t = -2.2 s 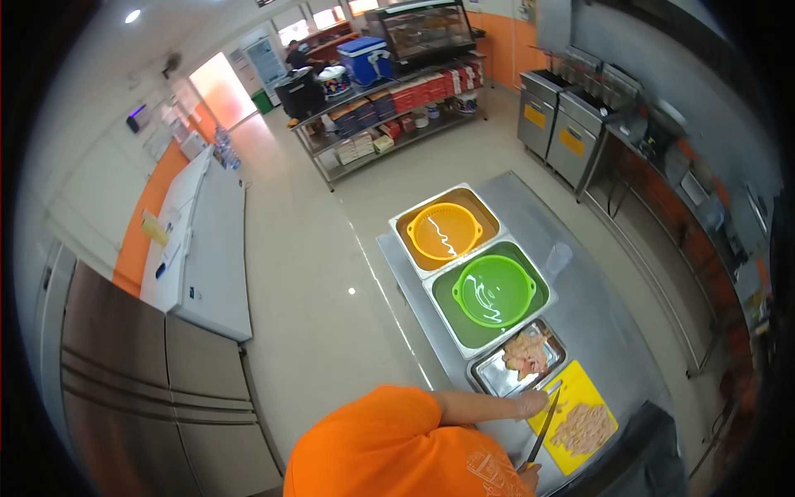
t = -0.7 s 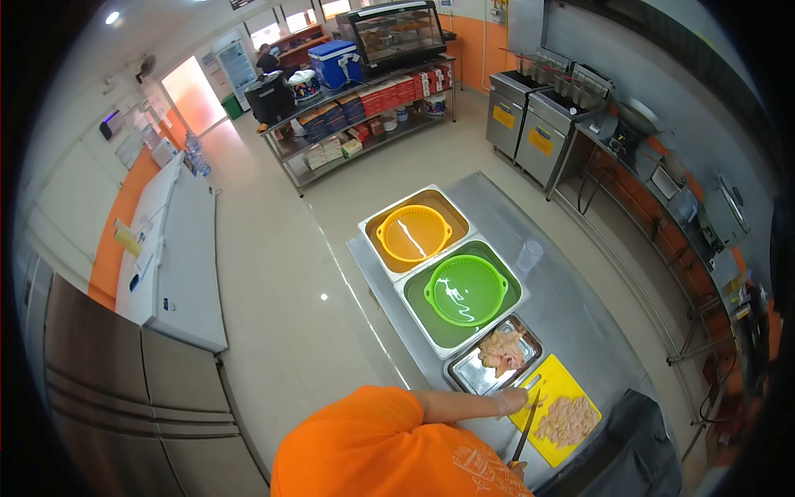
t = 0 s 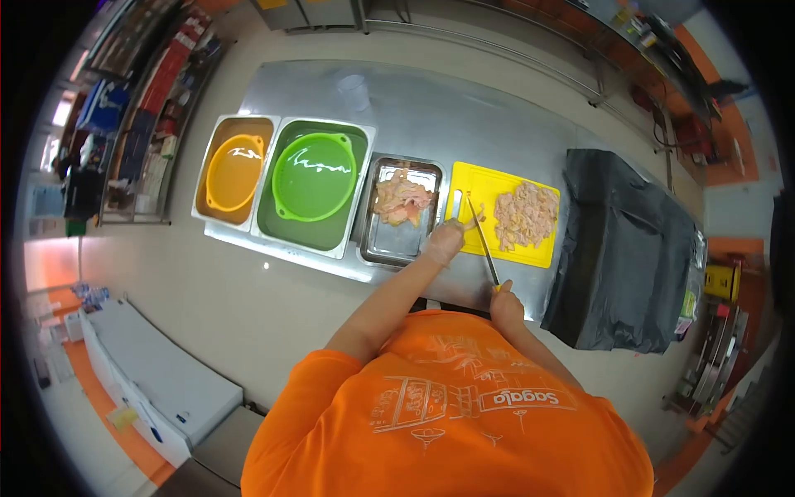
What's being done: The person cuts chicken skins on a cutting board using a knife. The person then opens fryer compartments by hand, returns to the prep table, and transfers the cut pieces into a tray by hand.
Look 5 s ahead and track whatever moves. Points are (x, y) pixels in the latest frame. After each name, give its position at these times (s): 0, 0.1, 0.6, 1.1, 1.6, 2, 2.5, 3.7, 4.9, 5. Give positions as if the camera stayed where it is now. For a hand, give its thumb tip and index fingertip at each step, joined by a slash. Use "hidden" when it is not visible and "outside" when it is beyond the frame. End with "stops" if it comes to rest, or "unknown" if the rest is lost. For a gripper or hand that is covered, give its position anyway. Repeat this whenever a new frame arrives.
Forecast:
yellow-handled knife: (486, 248) (485, 247) (489, 245) (489, 236) (503, 246) (496, 241) (491, 236) (495, 241) (483, 238) (482, 238)
left hand: (455, 232)/(459, 226) (455, 232)/(465, 222) (398, 310)/(382, 295) (314, 469)/(318, 473) (276, 493)/(280, 496) (344, 352)/(338, 349) (466, 287)/(461, 281) (464, 219)/(456, 215) (457, 225)/(451, 228) (457, 225)/(451, 229)
right hand: (494, 290)/(507, 288) (495, 290)/(510, 288) (499, 272)/(509, 266) (507, 268)/(516, 263) (519, 271)/(528, 265) (517, 270)/(523, 263) (511, 264)/(519, 256) (506, 277)/(517, 280) (501, 271)/(512, 271) (501, 272)/(512, 272)

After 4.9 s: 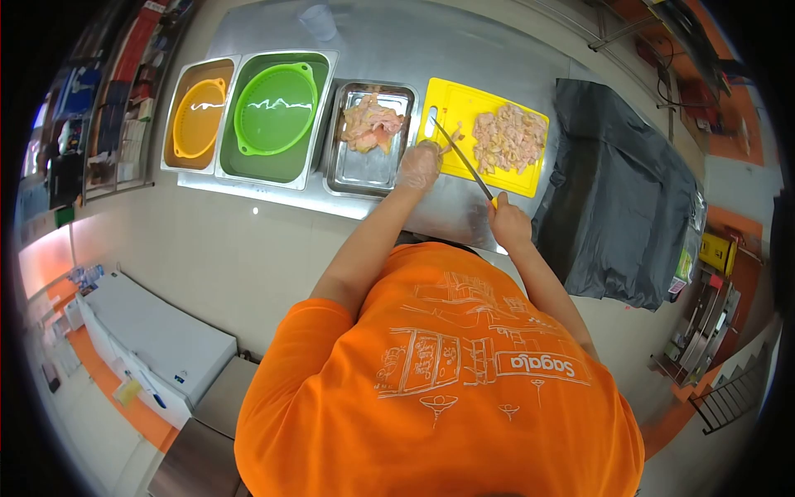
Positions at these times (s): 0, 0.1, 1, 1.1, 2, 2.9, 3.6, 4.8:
yellow-handled knife: (470, 166) (469, 166) (500, 161) (512, 163) (497, 179) (508, 192) (488, 188) (468, 173)
small strip of chicken skin: (450, 144) (450, 145) (457, 147) (474, 145) hidden hidden hidden hidden
large pink piece of chicken skin: hidden hidden hidden hidden (384, 124) (384, 124) (385, 121) (358, 150)
left hand: (441, 151)/(434, 155) (441, 152)/(434, 156) (458, 146)/(449, 147) (476, 147)/(473, 138) (433, 156)/(433, 149) (398, 144)/(394, 139) (392, 123)/(381, 123) (353, 167)/(352, 173)
right hand: (489, 204)/(502, 205) (489, 205)/(501, 206) (505, 207)/(517, 211) (512, 207)/(523, 213) (504, 224)/(515, 228) (518, 225)/(523, 235) (504, 225)/(510, 231) (482, 220)/(491, 224)

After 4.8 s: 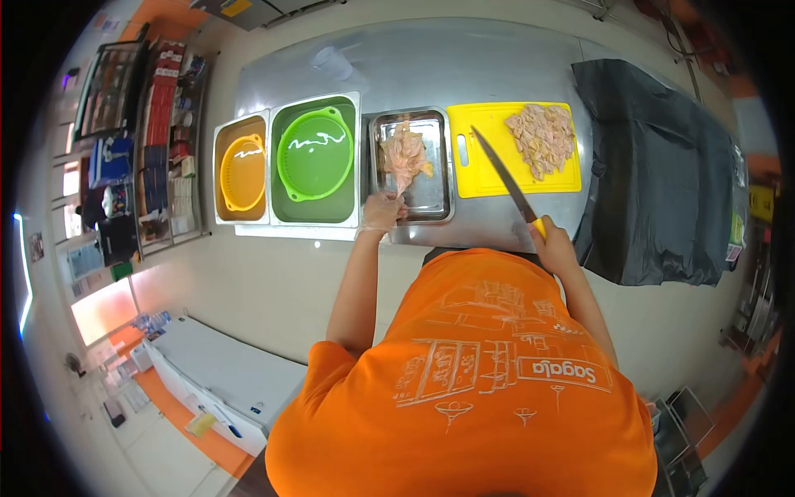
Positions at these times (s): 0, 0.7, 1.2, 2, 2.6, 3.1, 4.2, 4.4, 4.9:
yellow-handled knife: (509, 183) (436, 197) (439, 222) (439, 218) (438, 218) (496, 181) (494, 185) (491, 181) (486, 158)
large pink piece of chicken skin: (402, 178) (401, 186) (402, 192) (403, 201) (402, 201) (417, 170) (491, 152) stops
left hand: (401, 196)/(401, 202) (392, 212)/(393, 215) (394, 224)/(393, 224) (394, 221)/(397, 220) (383, 224)/(384, 221) (428, 174)/(431, 169) (464, 164)/(459, 164) stops
right hand: (530, 227)/(540, 229) (473, 222)/(485, 216) (474, 239)/(487, 232) (479, 238)/(490, 232) (478, 239)/(489, 234) (517, 227)/(528, 226) (507, 228)/(519, 229) (501, 222)/(515, 223) (498, 201)/(511, 202)

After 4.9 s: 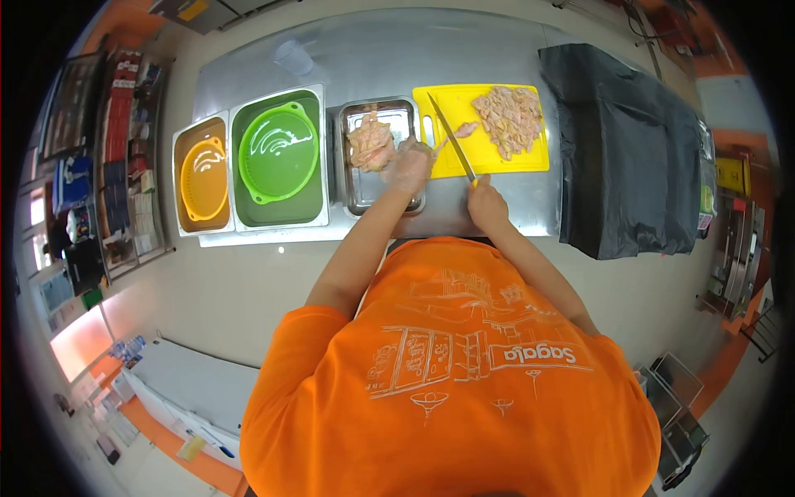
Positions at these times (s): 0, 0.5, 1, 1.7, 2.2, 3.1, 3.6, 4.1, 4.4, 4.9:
yellow-handled knife: (455, 144) (462, 157) (469, 170) (504, 213) (524, 202) (505, 172) (492, 153) (482, 134) (475, 115) (523, 170)
large pink piece of chicken skin: (460, 133) (464, 137) (465, 139) (469, 131) (468, 121) (471, 132) (402, 170) (405, 165) (405, 165) (430, 156)
left hand: (434, 155)/(425, 157) (434, 159)/(426, 160) (434, 156)/(426, 155) (454, 147)/(444, 144) (475, 124)/(466, 122) (483, 129)/(465, 140) (475, 132)/(462, 137) (479, 125)/(461, 142) (481, 126)/(461, 139) (472, 125)/(464, 128)
right hand: (470, 187)/(484, 186) (476, 192)/(487, 192) (488, 211)/(495, 210) (511, 256)/(522, 257) (522, 246)/(530, 250) (516, 217)/(524, 219) (505, 195)/(518, 199) (495, 176)/(510, 177) (489, 152)/(502, 153) (532, 211)/(542, 215)

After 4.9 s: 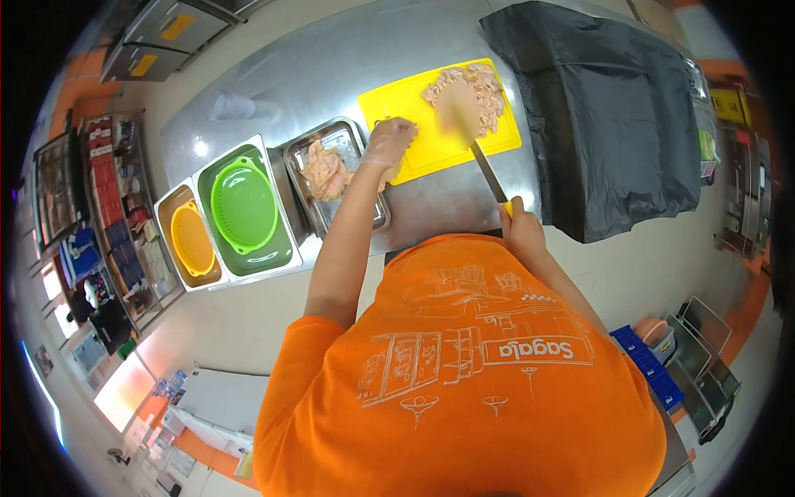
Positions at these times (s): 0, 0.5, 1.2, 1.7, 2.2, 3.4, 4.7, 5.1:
yellow-handled knife: (484, 165) (462, 175) (438, 176) (463, 171) (480, 176) (462, 179) (476, 188) (476, 187)
large pink piece of chicken skin: (383, 174) (369, 188) (327, 180) (384, 129) (420, 143) (425, 150) (429, 135) (430, 131)
left hand: (418, 130)/(414, 132) (365, 169)/(357, 166) (321, 183)/(323, 179) (391, 126)/(390, 121) (419, 140)/(410, 140) (425, 158)/(414, 158) (426, 141)/(410, 139) (417, 140)/(411, 143)
right hand: (501, 209)/(514, 210) (478, 208)/(492, 208) (459, 216)/(474, 213) (476, 210)/(489, 209) (495, 218)/(506, 219) (486, 222)/(498, 219) (494, 232)/(505, 229) (496, 231)/(505, 229)

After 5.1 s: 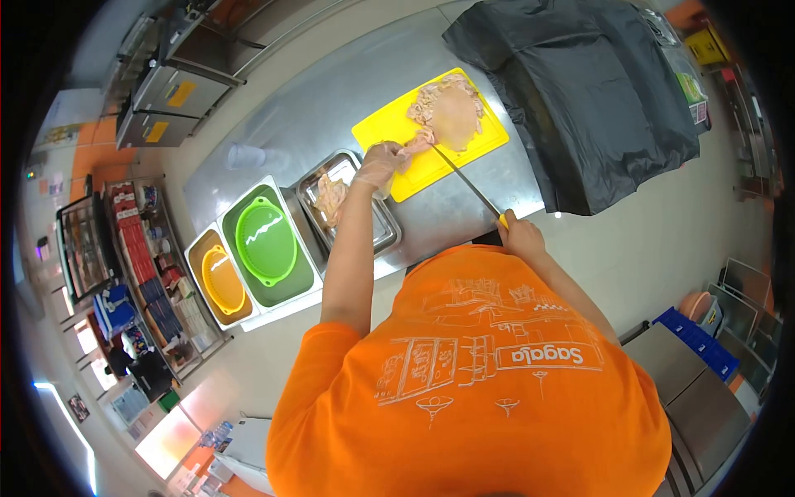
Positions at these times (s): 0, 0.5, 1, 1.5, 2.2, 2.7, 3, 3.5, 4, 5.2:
yellow-handled knife: (472, 186) (484, 168) (475, 173) (462, 169) (460, 178) (442, 179) (415, 150) (412, 144) (455, 166) (439, 169)
large pink piece of chicken skin: (417, 144) (362, 130) (404, 142) (411, 162) (417, 168) (413, 167) (410, 168) (414, 167) (412, 174) (419, 167)
left hand: (407, 154)/(404, 159) (364, 116)/(358, 112) (428, 162)/(415, 134) (430, 193)/(426, 168) (405, 169)/(396, 171) (400, 169)/(392, 176) (407, 174)/(396, 181) (410, 178)/(397, 179) (394, 161)/(398, 163) (412, 169)/(404, 171)
right hand: (500, 224)/(509, 220) (504, 207)/(515, 206) (496, 208)/(507, 207) (483, 196)/(495, 195) (481, 206)/(493, 203) (462, 206)/(476, 203) (442, 183)/(456, 178) (432, 173)/(448, 167) (471, 194)/(485, 193) (468, 208)/(482, 205)

